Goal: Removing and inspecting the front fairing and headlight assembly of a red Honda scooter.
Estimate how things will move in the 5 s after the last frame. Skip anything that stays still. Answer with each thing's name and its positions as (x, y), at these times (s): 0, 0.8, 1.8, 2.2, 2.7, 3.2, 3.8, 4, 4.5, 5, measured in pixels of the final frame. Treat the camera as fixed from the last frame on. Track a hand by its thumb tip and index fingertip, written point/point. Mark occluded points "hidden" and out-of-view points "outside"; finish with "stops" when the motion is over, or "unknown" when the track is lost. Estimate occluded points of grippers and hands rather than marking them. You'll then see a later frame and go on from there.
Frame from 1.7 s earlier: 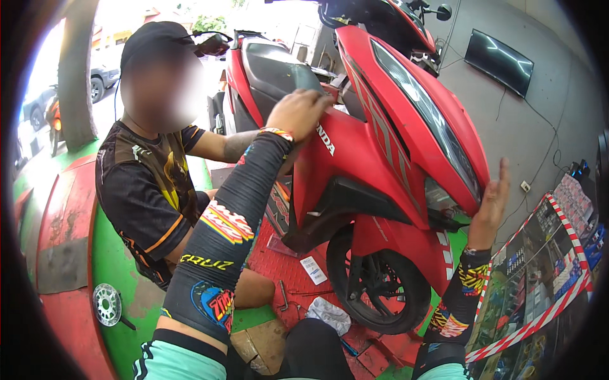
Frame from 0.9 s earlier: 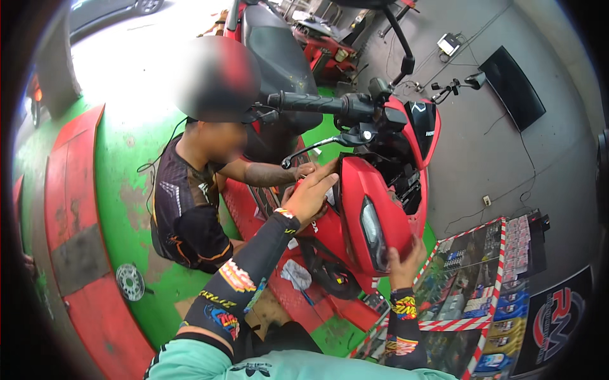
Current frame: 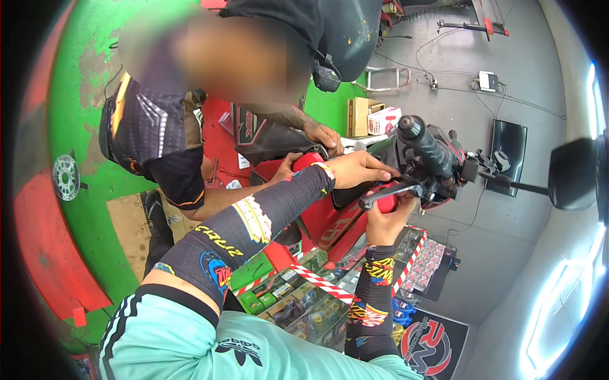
red front fairing with headlight: (354, 223) (351, 215) (355, 206) (356, 205) (352, 206) (346, 210) (346, 219) (351, 220) (348, 223) (369, 226)
left hand: (389, 179)/(395, 176) (380, 185)/(402, 186) (378, 184)/(387, 182) (373, 188)/(399, 183) (325, 137)/(333, 116) (249, 122)/(257, 108) (203, 218)/(212, 210) (182, 240)/(187, 229) (144, 239)/(144, 221) (235, 231)/(243, 212)
right hand: (368, 193)/(399, 183) (373, 205)/(411, 190) (371, 208)/(409, 194) (373, 203)/(420, 192) (373, 197)/(420, 184) (376, 193)/(420, 179) (370, 186)/(412, 175) (368, 182)/(409, 171) (366, 176)/(389, 170) (359, 176)/(402, 178)

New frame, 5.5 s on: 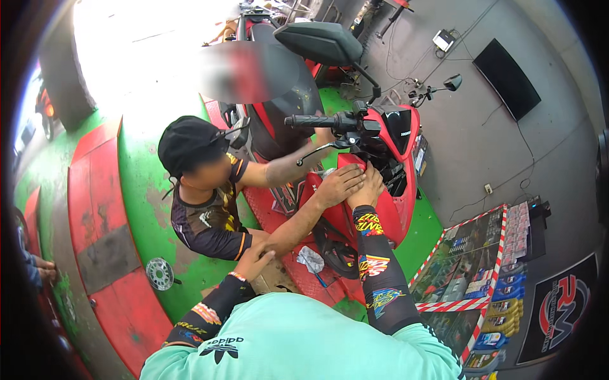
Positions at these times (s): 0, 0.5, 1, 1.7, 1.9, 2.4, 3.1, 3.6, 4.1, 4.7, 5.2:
red front fairing with headlight: (385, 204) (380, 204) (361, 207) (376, 209) (377, 209) (382, 211) (375, 213) (369, 207) (371, 202) stops
left hand: (272, 253)/(273, 243) (240, 272)/(242, 267) (261, 249)/(263, 241) (339, 167)/(311, 155) (329, 160)/(307, 153) (331, 157)/(311, 148) (329, 137)/(317, 132) (304, 152)/(303, 154) (289, 276)/(284, 254) (290, 278)/(284, 274) (273, 298)/(280, 294)
right hand: (352, 175)/(369, 161) (341, 180)/(369, 162) (375, 262)/(392, 259) (400, 231)/(383, 226) (397, 231)/(383, 228) (392, 248)/(381, 246) (359, 345)/(355, 348) (359, 326)/(358, 326) (378, 327)/(378, 327) (319, 295)/(322, 290) (281, 248)/(290, 247)

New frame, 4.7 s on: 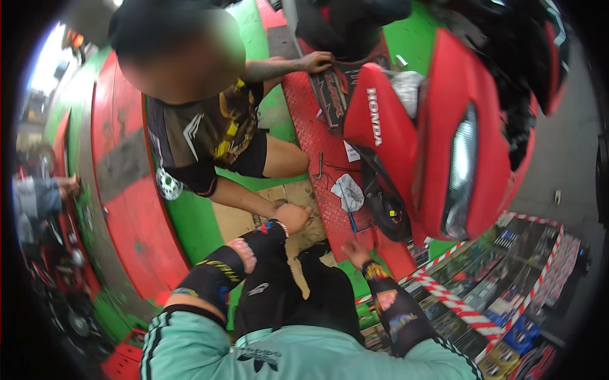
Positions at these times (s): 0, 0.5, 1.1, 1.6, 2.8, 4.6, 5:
L-shaped metal socket wrench: (321, 165) (323, 163) (333, 213) (452, 302) (511, 209) (518, 205) (515, 200)
left hand: (310, 221)/(304, 214) (275, 250)/(286, 245) (300, 248)/(304, 246) (447, 274)/(450, 266) (491, 188)/(494, 163) (496, 203)/(501, 196) (498, 225)/(493, 235)
right hand: (342, 248)/(348, 241) (318, 169)/(329, 171) (334, 222)/(332, 223) (441, 307)/(441, 292) (502, 227)/(506, 218) (505, 222)/(510, 218) (509, 224)/(506, 220)

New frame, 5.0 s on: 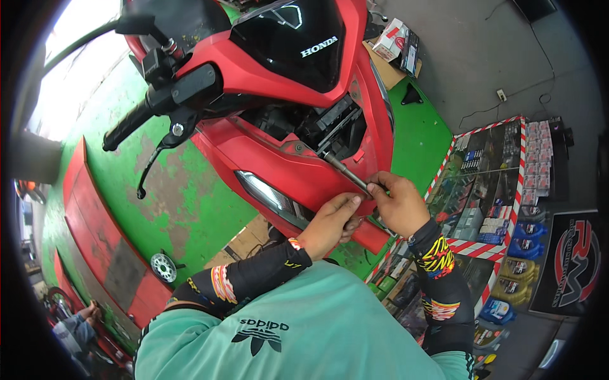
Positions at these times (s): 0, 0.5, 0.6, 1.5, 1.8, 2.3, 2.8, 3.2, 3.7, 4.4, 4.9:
left hand: (357, 198)/(365, 204) (364, 178)/(370, 189) (363, 179)/(370, 187) (362, 179)/(369, 190) (359, 179)/(369, 187) (358, 182)/(366, 193) (358, 180)/(364, 194) (362, 177)/(365, 191) (360, 182)/(358, 197) (353, 175)/(359, 187) (354, 177)/(352, 192)
right hand: (374, 190)/(373, 186) (371, 200)/(377, 187) (372, 197)/(379, 191) (367, 213)/(385, 183) (371, 208)/(379, 193) (373, 203)/(375, 207) (379, 190)/(367, 209) (365, 205)/(380, 194) (374, 206)/(388, 202) (367, 199)/(371, 197) (358, 198)/(372, 194)

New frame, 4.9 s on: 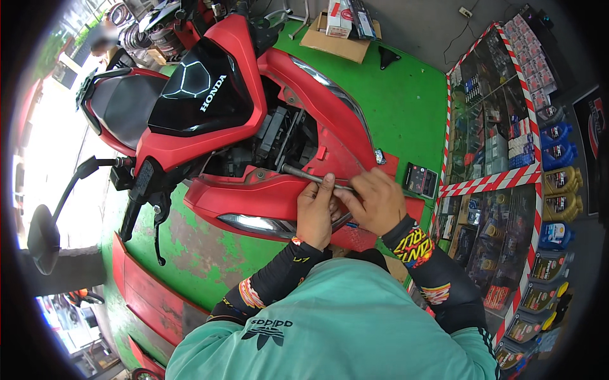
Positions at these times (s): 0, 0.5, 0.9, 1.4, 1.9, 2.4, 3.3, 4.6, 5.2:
L-shaped metal socket wrench: (319, 180) (318, 180) (318, 177) (319, 177) (319, 178) (319, 176) (326, 173) (338, 173) (388, 205)
left hand: (327, 174)/(333, 188) (324, 174)/(328, 191) (327, 175)/(340, 180) (321, 172)/(334, 179) (322, 173)/(337, 177) (321, 172)/(329, 184) (331, 172)/(341, 184) (337, 177)/(346, 186) (329, 185)/(333, 175)
right hand: (337, 192)/(353, 182) (346, 202)/(357, 182) (351, 187)/(352, 176) (341, 191)/(350, 192) (344, 187)/(354, 193) (353, 174)/(362, 184) (361, 179)/(371, 195) (375, 173)/(363, 180) (438, 220)/(407, 205)

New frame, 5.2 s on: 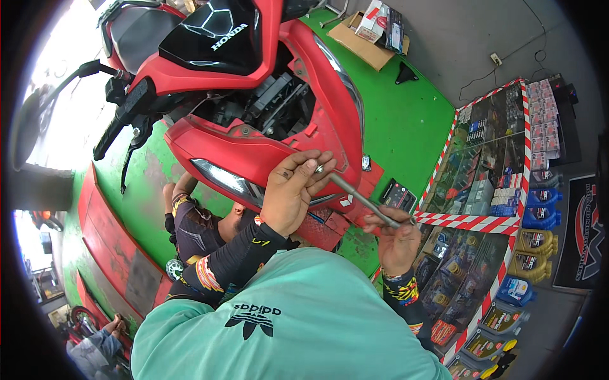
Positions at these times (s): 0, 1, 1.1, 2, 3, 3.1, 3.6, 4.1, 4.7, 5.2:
L-shaped metal socket wrench: (362, 199) (344, 133) (339, 122) (332, 112) (338, 108) stops
small silver bolt: (320, 170) (317, 104) (311, 96) hidden hidden hidden hidden hidden hidden hidden
left hand: (310, 162)/(316, 154) (321, 108)/(308, 100) (320, 102)/(304, 94) (313, 103)/(304, 98) (343, 100)/(343, 107) (343, 100)/(344, 108) (353, 103)/(354, 108) (351, 107)/(353, 113) (344, 108)/(351, 103) (345, 108)/(350, 106)
right hand: (408, 229)/(380, 207) (361, 153)/(352, 140) (355, 139)/(346, 127) (353, 128)/(344, 115) (358, 142)/(367, 121) (358, 130)/(368, 117) (369, 129)/(372, 116) (362, 131)/(371, 131) (364, 117)/(364, 113) (374, 111)/(371, 139)

